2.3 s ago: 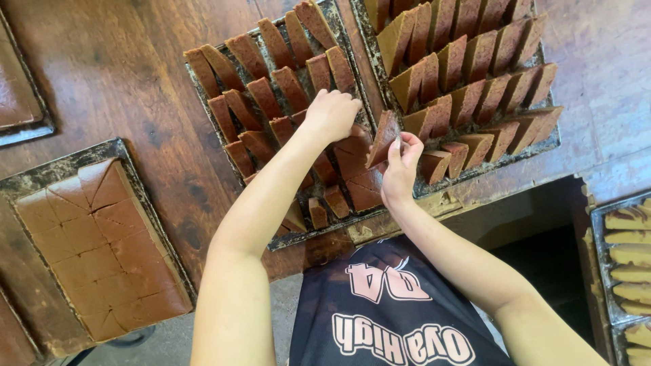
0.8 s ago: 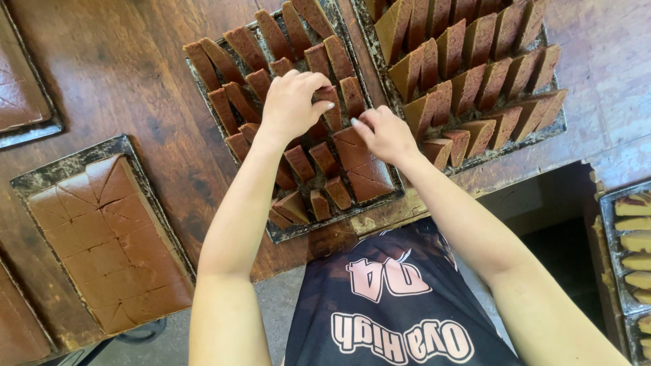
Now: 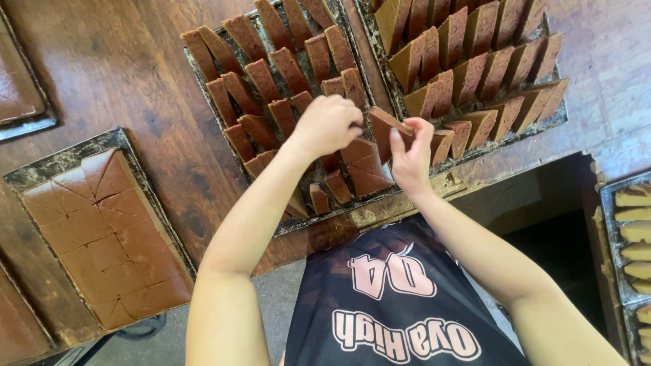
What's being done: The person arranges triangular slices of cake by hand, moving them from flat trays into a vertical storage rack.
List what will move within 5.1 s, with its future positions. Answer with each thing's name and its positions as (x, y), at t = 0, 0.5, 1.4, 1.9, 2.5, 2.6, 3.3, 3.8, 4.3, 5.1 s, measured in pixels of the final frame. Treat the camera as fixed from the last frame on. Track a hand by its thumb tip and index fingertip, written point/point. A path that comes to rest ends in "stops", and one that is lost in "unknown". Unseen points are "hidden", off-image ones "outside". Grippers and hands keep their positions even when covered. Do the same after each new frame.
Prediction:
triangular brown cake slice: (386, 132) (385, 165) (368, 145) (341, 135) (343, 133) stops
triangular brown cake slice: (355, 151) (364, 138) (364, 130) (364, 124) stops
triangular brown cake slice: (370, 166) (370, 166) (369, 163) (368, 163) (369, 153) (382, 146) (403, 139) (365, 158) (354, 168) (358, 172)
triangular brown cake slice: (365, 182) (365, 182) (365, 182) (365, 182) (365, 182) (365, 182) (381, 159) (380, 179) (379, 157) (378, 166)
left hand: (355, 129)/(353, 122) (364, 164)/(364, 136) (372, 159)/(379, 122) (341, 139)/(340, 117) (344, 135)/(341, 123) (354, 148)/(350, 142) (390, 163)/(380, 133) (378, 173)/(375, 151) (352, 171)/(350, 156) (312, 245)/(316, 226)
right hand: (391, 134)/(402, 123) (400, 158)/(405, 147) (390, 126)/(378, 123) (364, 170)/(387, 149) (376, 156)/(392, 145) (390, 148)/(407, 139) (427, 130)/(430, 128) (385, 150)/(384, 148) (377, 169)/(383, 140) (402, 205)/(394, 200)

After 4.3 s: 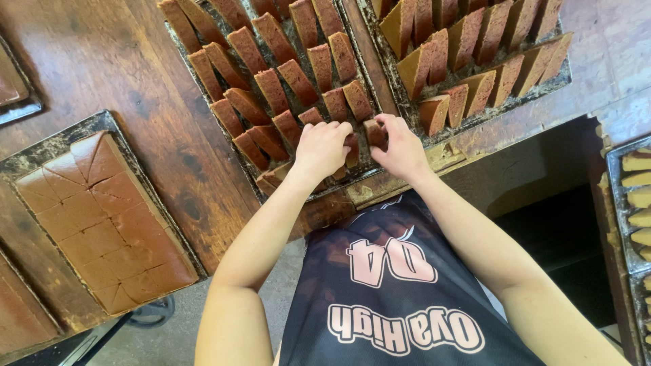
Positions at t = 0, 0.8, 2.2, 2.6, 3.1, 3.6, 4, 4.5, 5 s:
metal baking tray of cake slices: (278, 85) (278, 85) outside outside outside outside outside outside (139, 58)
left hand: (347, 152)/(345, 136) (309, 229)/(314, 210) (240, 130)/(248, 130) (205, 60)/(218, 66) outside/(184, 6) (213, 40)/(222, 41) outside outside (270, 66)/(278, 61)
right hand: (374, 149)/(378, 118) (402, 186)/(393, 181) (350, 79)/(341, 80) (323, 3)/(316, 7) outside (298, 65)/(292, 61) (345, 159)/(340, 153) (418, 217)/(410, 208) (422, 240)/(413, 231)

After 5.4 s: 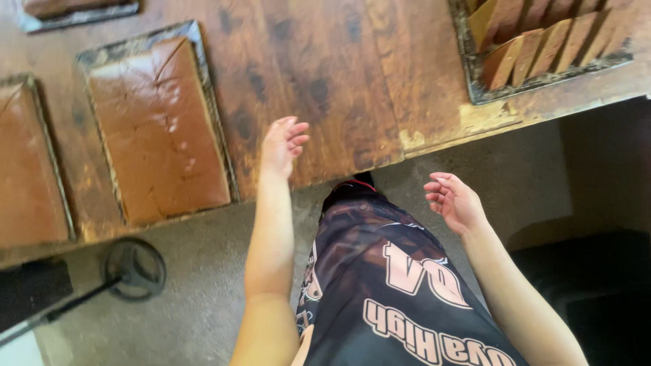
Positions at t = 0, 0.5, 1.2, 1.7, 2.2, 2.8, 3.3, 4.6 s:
metal baking tray of cake slices: (156, 127) (156, 127) (156, 127) (169, 135) (167, 138) (244, 123) (344, 81) (397, 23)
left hand: (289, 120)/(292, 118) (113, 173)/(109, 173) (113, 193)/(115, 195) (110, 187)/(115, 182) (94, 185)/(103, 182) (167, 168)/(175, 163) (278, 134)/(282, 130) (348, 77)/(336, 75)
right hand: (443, 180)/(433, 178) (372, 211)/(366, 207) (247, 208)/(253, 202) (241, 209)/(247, 200) (244, 211)/(245, 205) (317, 217)/(319, 202) (436, 168)/(432, 154) (468, 106)/(461, 108)

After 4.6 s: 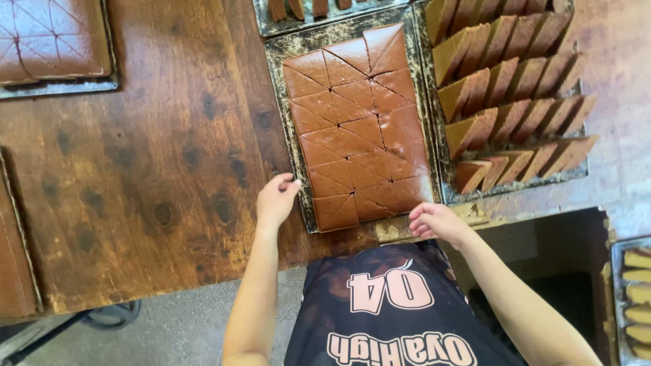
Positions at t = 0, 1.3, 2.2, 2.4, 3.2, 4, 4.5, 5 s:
metal baking tray of cake slices: (354, 124) (360, 111) stops
triangular brown cake slice: (310, 66) (306, 47) (300, 44) stops
triangular brown cake slice: (300, 84) (295, 79) (272, 44) (284, 41) (284, 48) stops
triangular brown cake slice: (317, 104) (317, 104) (317, 104) (317, 104) (309, 99) (313, 89) (305, 80) (305, 80)
triangular brown cake slice: (306, 121) (306, 121) (306, 121) (306, 121) (318, 118) (287, 111) (293, 89) (288, 84)
left hand: (299, 183)/(288, 174) (287, 80)/(278, 78) (289, 53)/(267, 27) (293, 59)/(275, 20) (309, 120)/(295, 106) (292, 126)/(285, 123) (304, 109)/(292, 80) (309, 149)/(307, 138)
right hand: (419, 217)/(413, 215) (306, 51)/(298, 33) (301, 45)/(296, 20) (302, 45)/(297, 19) (312, 112)/(307, 90) (318, 91)/(313, 70) (319, 129)/(321, 118) (319, 145)/(324, 133)

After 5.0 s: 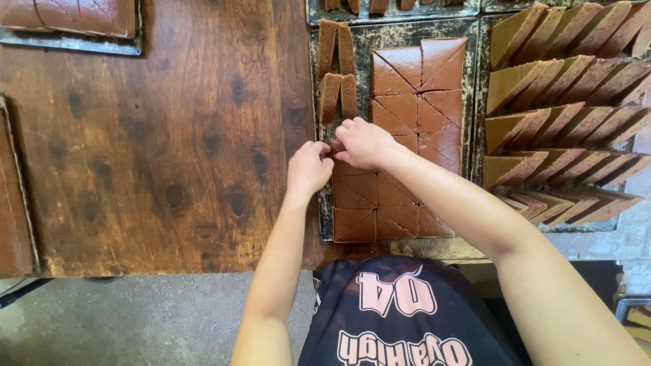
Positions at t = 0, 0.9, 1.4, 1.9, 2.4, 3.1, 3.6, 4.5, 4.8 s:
triangular brown cake slice: (337, 146) (348, 138) (345, 129) stops
triangular brown cake slice: (343, 167) (323, 155) (325, 133) stops
triangular brown cake slice: (361, 186) (361, 186) (361, 186) (338, 173) (355, 164) (349, 164) stops
triangular brown cake slice: (346, 198) (346, 198) (346, 198) (346, 198) (332, 181) (325, 161) (332, 168) stops
triangular brown cake slice: (360, 221) (360, 221) (360, 221) (360, 221) (360, 221) (360, 221) (360, 221) (346, 200) (373, 184)
triangular brown cake slice: (347, 232) (347, 232) (347, 232) (347, 232) (347, 232) (347, 232) (347, 232) (347, 232) (348, 212)
left hand: (325, 158)/(325, 146) (311, 167)/(306, 162) (332, 149)/(320, 121) (324, 181)/(323, 165) (331, 180)/(323, 166) (333, 178)/(323, 148) (317, 190)/(311, 164) (347, 208)/(337, 211) (341, 204)/(335, 193)
right hand: (337, 156)/(344, 144) (351, 141)/(350, 124) (352, 152)/(359, 144) (335, 183)/(340, 167) (352, 167)/(347, 151) (352, 169)/(348, 147) (375, 180)/(364, 171) (356, 201)/(367, 189) (381, 177)/(393, 169)

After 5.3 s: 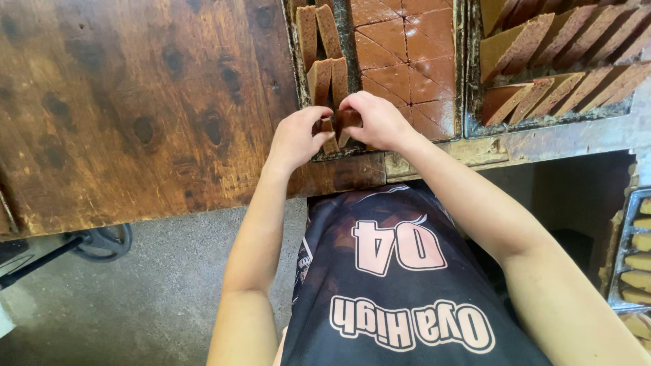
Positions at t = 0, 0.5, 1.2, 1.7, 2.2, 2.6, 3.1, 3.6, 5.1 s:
triangular brown cake slice: (366, 4) (366, 4) (366, 4) (366, 4) (366, 4) (366, 4) (366, 4) outside outside
triangular brown cake slice: (389, 34) (389, 34) (389, 34) (389, 34) (389, 34) (389, 34) (389, 34) (389, 34) (387, 19)
triangular brown cake slice: (371, 55) (371, 55) (371, 55) (371, 55) (371, 55) (371, 55) (371, 55) (371, 55) (384, 52)
left hand: (331, 134)/(329, 109) (330, 139)/(329, 116) (328, 6)/outside outside outside outside outside (369, 25)/outside (379, 82)/(377, 57)
right hand: (346, 131)/(345, 110) (342, 137)/(336, 118) outside outside outside outside outside outside (396, 25)/(390, 0)

